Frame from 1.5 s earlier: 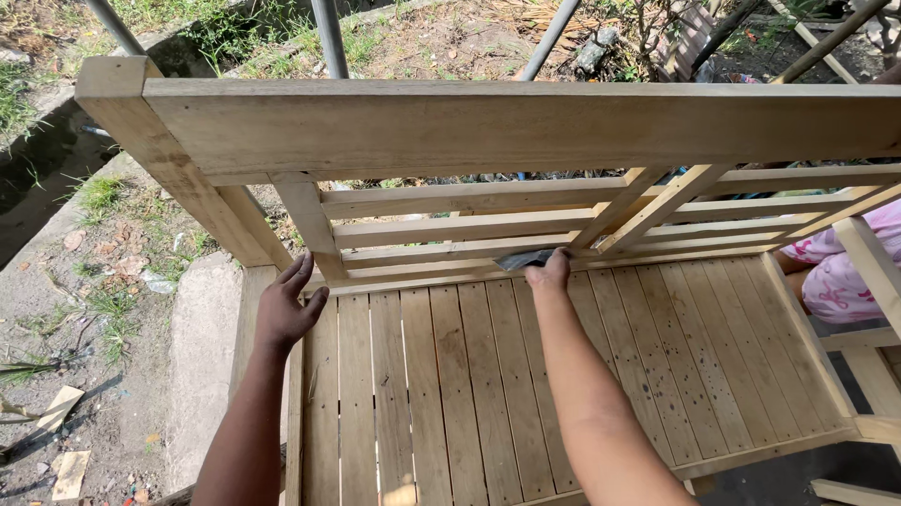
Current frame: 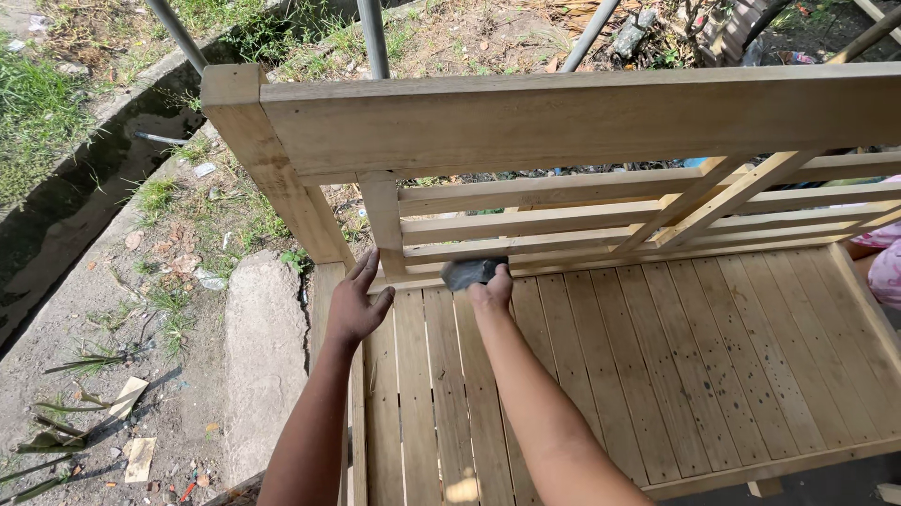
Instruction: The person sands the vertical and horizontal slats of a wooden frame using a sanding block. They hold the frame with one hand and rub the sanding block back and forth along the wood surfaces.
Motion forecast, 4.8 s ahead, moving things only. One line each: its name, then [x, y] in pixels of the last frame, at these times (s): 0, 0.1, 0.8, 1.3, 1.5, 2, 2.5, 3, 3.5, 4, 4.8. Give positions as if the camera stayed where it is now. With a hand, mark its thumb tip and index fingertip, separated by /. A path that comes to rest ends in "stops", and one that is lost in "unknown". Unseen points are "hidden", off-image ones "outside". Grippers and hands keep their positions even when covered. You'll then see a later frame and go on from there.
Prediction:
folded sandpaper sanding pad: [472, 273] [498, 269] [535, 256] [609, 289] [578, 259] [465, 282] [432, 285] [441, 282] [473, 276] [565, 258] [568, 258]
right hand: [505, 249]/[492, 233] [537, 252]/[523, 232] [568, 235]/[549, 215] [594, 284]/[589, 279] [556, 258]/[575, 242] [447, 288]/[434, 267] [421, 290]/[415, 272] [422, 284]/[410, 274] [464, 286]/[453, 262] [559, 269]/[553, 253] [560, 260]/[554, 248]

